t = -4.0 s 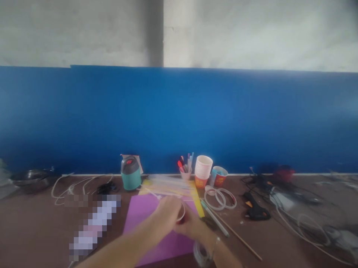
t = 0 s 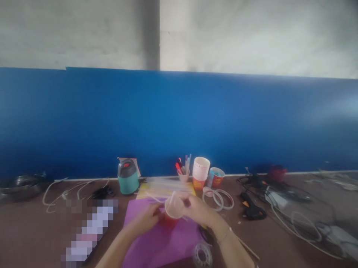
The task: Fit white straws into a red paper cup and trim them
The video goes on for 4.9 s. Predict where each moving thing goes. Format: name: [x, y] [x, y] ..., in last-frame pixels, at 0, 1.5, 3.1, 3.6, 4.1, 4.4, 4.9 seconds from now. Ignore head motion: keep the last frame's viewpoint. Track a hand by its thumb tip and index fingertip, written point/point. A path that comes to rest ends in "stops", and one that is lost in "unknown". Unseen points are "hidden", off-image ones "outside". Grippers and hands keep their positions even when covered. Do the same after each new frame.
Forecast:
red paper cup: [172, 214] [172, 211] [178, 223] [179, 222] [174, 213] stops
white straw: [173, 197] [172, 192] [177, 204] [178, 204] [173, 192] stops
white straw: [183, 216] [181, 202] [168, 209] [166, 207] [165, 205] [183, 203] [181, 201]
left hand: [165, 213]/[169, 211] [161, 209]/[164, 211] [165, 217]/[168, 220] unknown

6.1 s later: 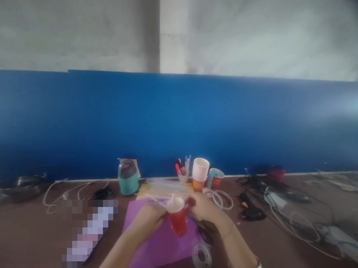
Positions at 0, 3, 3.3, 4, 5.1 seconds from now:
red paper cup: [177, 217] hidden [159, 202] [157, 199] [162, 218]
scissors with black and yellow handles: [203, 230] [181, 221] [181, 222] [190, 212] [198, 213]
white straw: [172, 199] hidden [174, 197] hidden [159, 206]
white straw: [166, 214] hidden [159, 218] [156, 214] [174, 210]
right hand: [188, 209]/[184, 207] [175, 229]/[176, 228] [176, 229]/[179, 230] [187, 215]/[187, 212] [202, 219]/[203, 212]

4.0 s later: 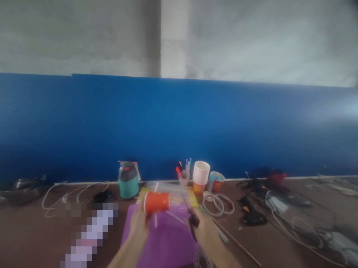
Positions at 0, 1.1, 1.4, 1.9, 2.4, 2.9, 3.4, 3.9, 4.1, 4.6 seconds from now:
red paper cup: [157, 203] [162, 222] [166, 217] [165, 220] [166, 222] [166, 226] [167, 230] [168, 227] [168, 226] [170, 223]
scissors with black and yellow handles: [191, 216] [199, 217] [198, 232] [200, 233] [200, 233] hidden hidden hidden hidden hidden
white straw: hidden [160, 209] [164, 206] [164, 211] [166, 203] stops
white straw: [156, 218] [175, 214] [179, 216] hidden hidden hidden hidden hidden hidden hidden
left hand: [147, 197]/[150, 198] [161, 244]/[162, 200] [163, 233]/[166, 202] [172, 230]/[171, 207] [164, 209]/[164, 199] [162, 209]/[164, 210] [163, 206]/[165, 210] [164, 205]/[165, 209] stops
right hand: [188, 220]/[188, 216] [203, 224]/[203, 216] [197, 216]/[194, 211] [165, 206]/[163, 212] [171, 205]/[167, 202] [169, 206]/[166, 209] stops

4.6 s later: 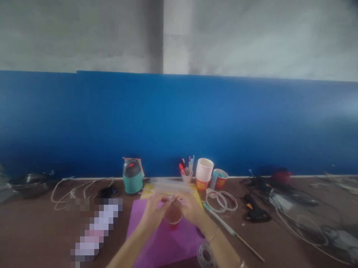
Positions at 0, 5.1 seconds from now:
red paper cup: [174, 218] [174, 210]
left hand: [170, 200]/[171, 205] [162, 211]/[170, 198]
right hand: [173, 199]/[171, 204] [189, 210]/[183, 214]

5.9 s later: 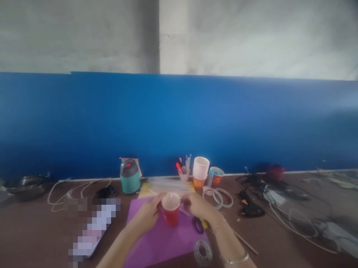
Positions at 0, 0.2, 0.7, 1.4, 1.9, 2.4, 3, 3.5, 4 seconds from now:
red paper cup: [171, 209] [172, 210] [170, 213] [171, 212] [167, 204] [161, 203] stops
white straw: [170, 198] [170, 200] [169, 197] [170, 197] [165, 191] [160, 192] stops
white straw: hidden [159, 211] hidden hidden [178, 198] [174, 198] hidden hidden [175, 197]
left hand: [157, 211]/[166, 194] [157, 214]/[166, 194] [167, 202]/[170, 201] [175, 219]/[172, 199] [168, 205]/[163, 191] [165, 208]/[156, 185] [163, 210]/[161, 192] [165, 207]/[162, 193] [161, 217]/[161, 194]
right hand: [188, 207]/[178, 206] [187, 210]/[179, 206] [171, 197]/[169, 198] [172, 192]/[172, 198] [179, 186]/[176, 188] [169, 202]/[167, 192] [162, 197]/[159, 191] [160, 193]/[159, 196] [177, 202]/[169, 197]

